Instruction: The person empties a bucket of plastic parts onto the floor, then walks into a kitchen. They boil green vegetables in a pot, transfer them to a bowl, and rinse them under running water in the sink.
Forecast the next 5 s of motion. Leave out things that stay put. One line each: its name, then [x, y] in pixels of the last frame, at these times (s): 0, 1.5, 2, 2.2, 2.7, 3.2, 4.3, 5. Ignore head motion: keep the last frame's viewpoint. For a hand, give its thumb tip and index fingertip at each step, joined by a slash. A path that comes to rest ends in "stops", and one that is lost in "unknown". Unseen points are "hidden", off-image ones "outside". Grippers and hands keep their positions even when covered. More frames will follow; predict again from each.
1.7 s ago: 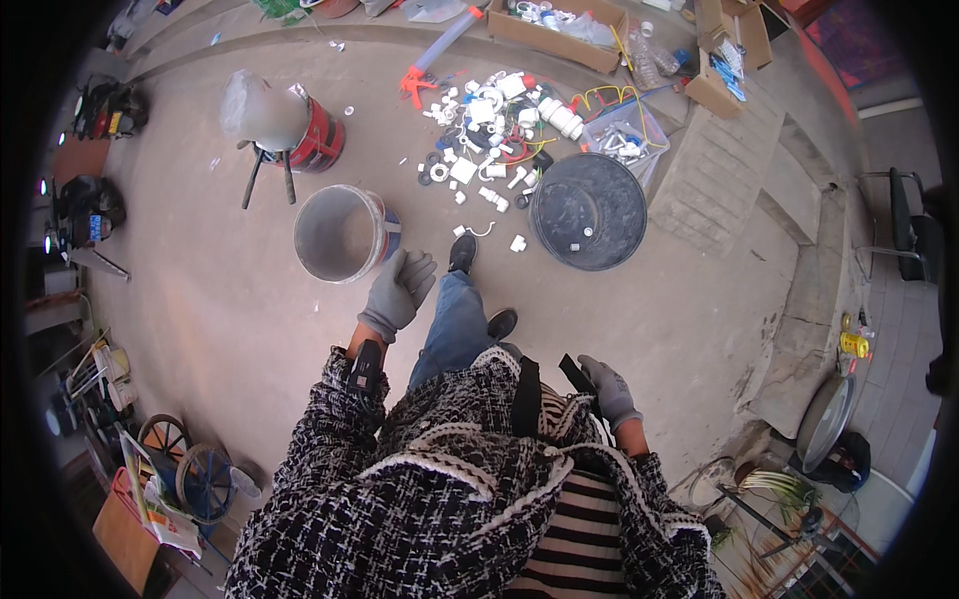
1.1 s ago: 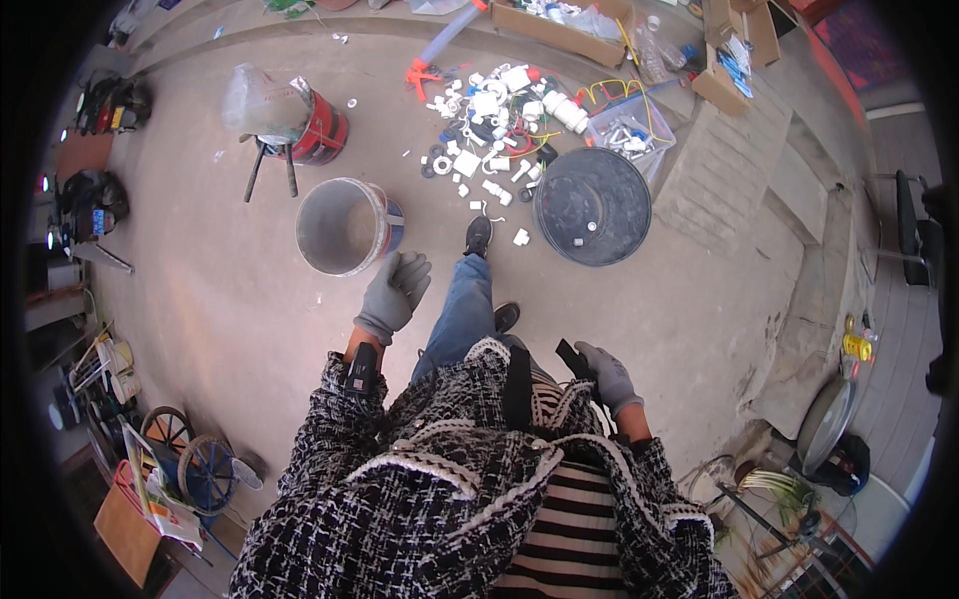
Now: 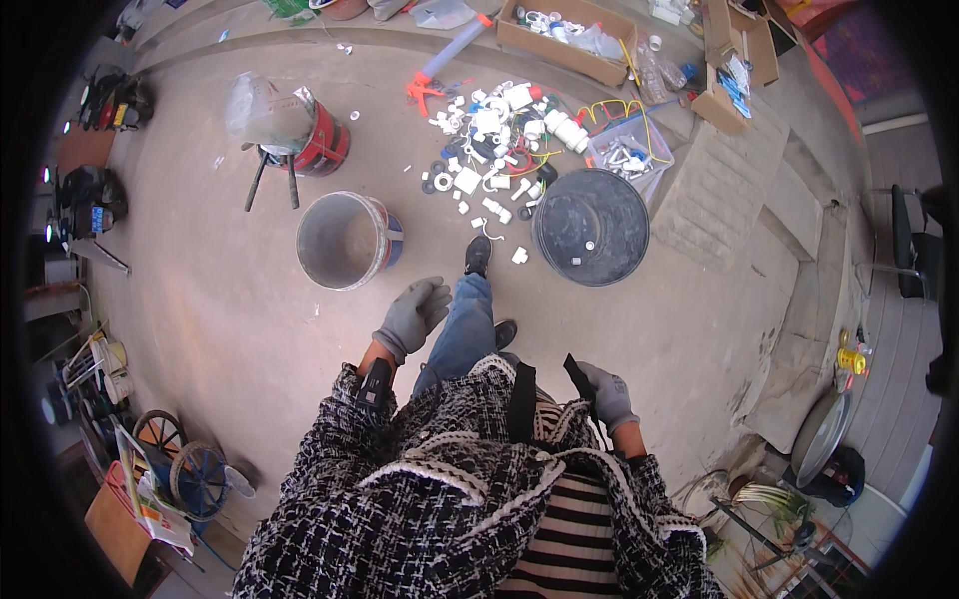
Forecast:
left hand: [423, 284]/[438, 281] [424, 287]/[439, 288] [427, 288]/[441, 286] [426, 287]/[441, 285] [433, 286]/[445, 283] [438, 286]/[451, 281] [457, 281]/[470, 281] [591, 229]/[593, 236]
right hand: [581, 381]/[576, 366] [571, 384]/[568, 364] [569, 385]/[566, 369] [568, 380]/[564, 369] [567, 376]/[563, 366] [568, 375]/[564, 366] [566, 376]/[564, 368] [647, 364]/[643, 354]

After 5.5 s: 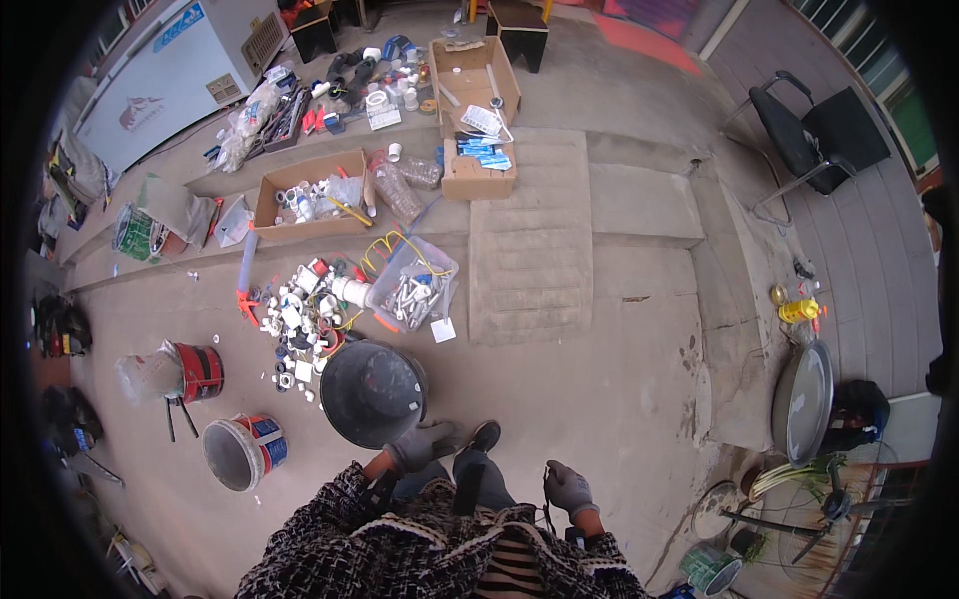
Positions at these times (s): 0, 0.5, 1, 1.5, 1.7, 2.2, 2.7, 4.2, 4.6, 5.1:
left hand: [445, 424]/[457, 425] [473, 350]/[485, 343] [447, 243]/[467, 234] [386, 247]/[394, 236] [494, 239]/[505, 232] [520, 254]/[510, 227] [444, 419]/[438, 410] [566, 586]/[562, 585] outside/[582, 596] outside
right hand: [548, 472]/[548, 462] [535, 358]/[523, 347] [464, 261]/[451, 238] [547, 263]/[526, 253] [530, 249]/[513, 228] [527, 197]/[525, 189] [478, 194]/[477, 186] [447, 549]/[443, 546] outside outside

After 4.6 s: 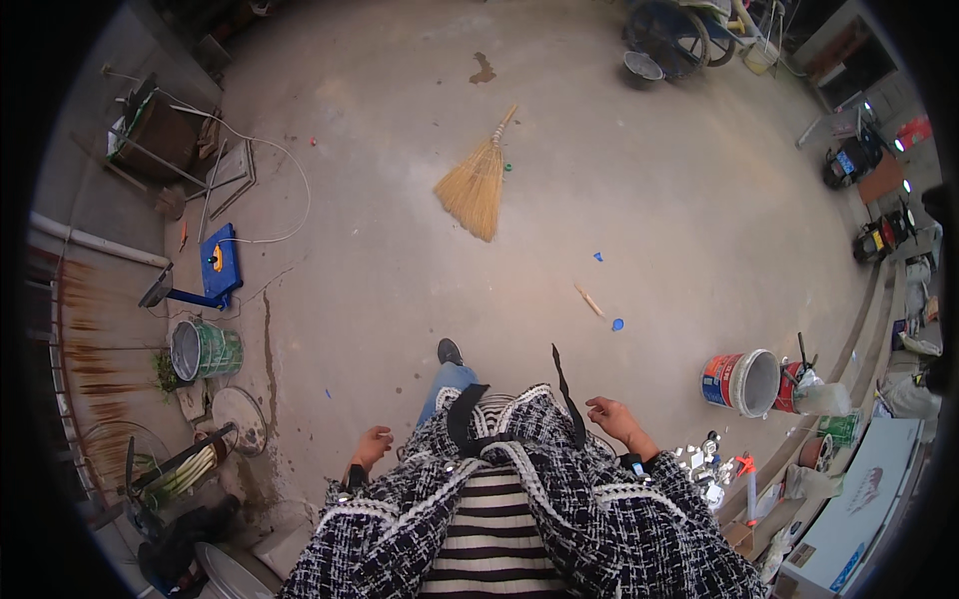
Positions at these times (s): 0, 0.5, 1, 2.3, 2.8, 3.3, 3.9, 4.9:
left hand: [392, 439]/[391, 431] [355, 294]/[357, 291] [340, 205]/[342, 206] [415, 116]/[416, 118] [444, 88]/[443, 91] [441, 50]/[439, 54] [414, 45]/[409, 51] outside
right hand: [589, 415]/[587, 405] [549, 314]/[547, 307] [517, 212]/[519, 210] [507, 204]/[513, 209] [537, 142]/[538, 147] [510, 62]/[511, 68] [496, 16]/[493, 22] outside

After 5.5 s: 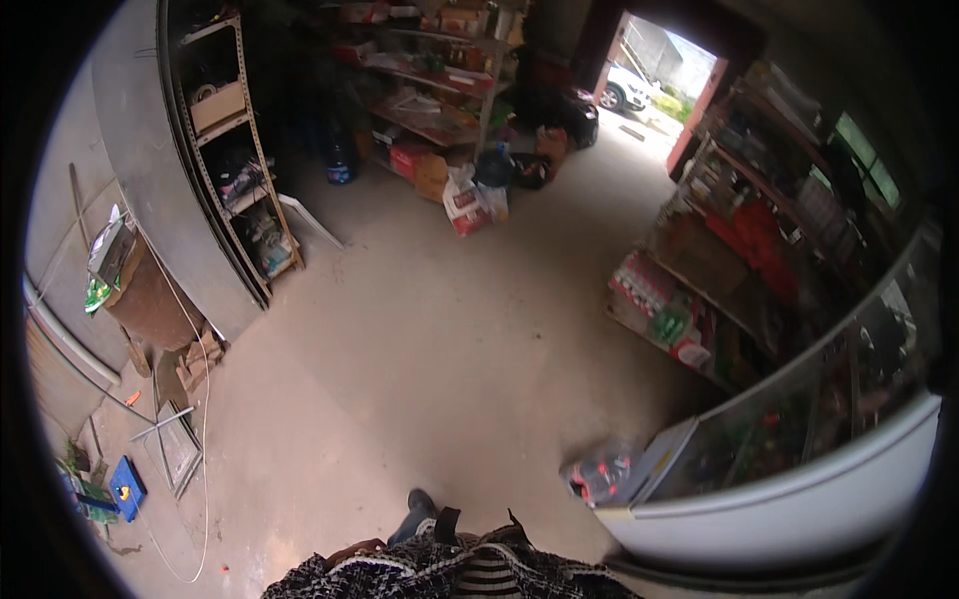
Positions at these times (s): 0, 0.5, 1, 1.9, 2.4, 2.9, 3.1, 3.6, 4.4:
dark blue door curtain with red trim: hidden hidden hidden [171, 109] [171, 109] [171, 109] [171, 109] [171, 109] [125, 118]
left hand: [384, 540]/[381, 528] [368, 396]/[371, 394] [339, 317]/[337, 315] [315, 177]/[314, 182] [276, 140]/[276, 144] [248, 127]/[246, 130] [227, 126]/[224, 129] [166, 123]/[159, 123] [153, 122]/[147, 123]
right hand: [535, 509]/[530, 498] [523, 383]/[520, 378] [455, 223]/[452, 221] [376, 135]/[372, 135] [338, 118]/[336, 120] [283, 105]/[284, 106] [261, 106]/[260, 108] [236, 118]/[236, 120] [144, 134]/[136, 136]

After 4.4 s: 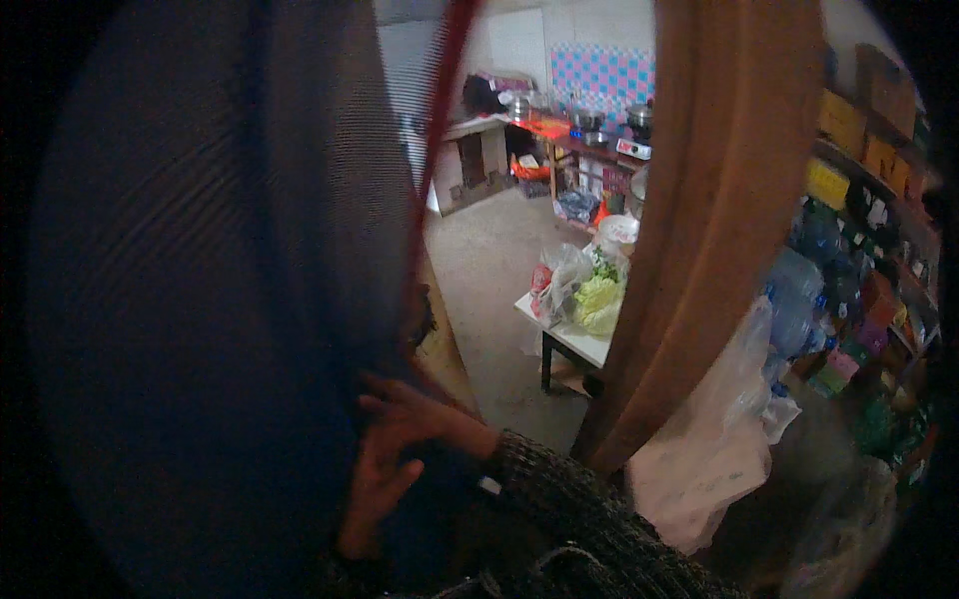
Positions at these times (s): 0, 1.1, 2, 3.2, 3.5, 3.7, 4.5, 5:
left hand: [405, 461]/[393, 416] [329, 235]/[327, 227] [425, 209]/[427, 209] [442, 183]/[441, 186] [415, 188]/[414, 192] [408, 194]/[407, 198] [412, 187]/[411, 193] [406, 192]/[405, 198]
right hand: [375, 419]/[362, 372] [436, 261]/[431, 266] [510, 202]/[510, 207] [483, 165]/[483, 170] [436, 169]/[435, 173] [411, 170]/[412, 171] [402, 179]/[405, 179] [415, 181]/[417, 180]

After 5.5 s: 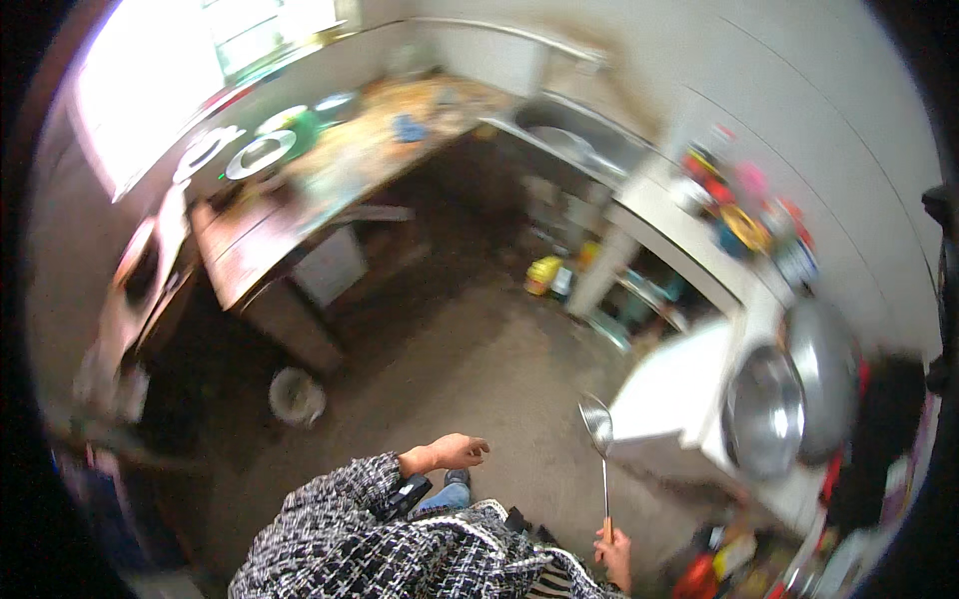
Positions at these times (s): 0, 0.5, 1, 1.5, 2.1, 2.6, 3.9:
wire skimmer with wooden handle: [604, 457] outside hidden hidden hidden hidden hidden
left hand: [478, 463]/[483, 452] [573, 592]/[581, 588] outside outside outside unknown
right hand: [596, 542]/[599, 534] outside unknown

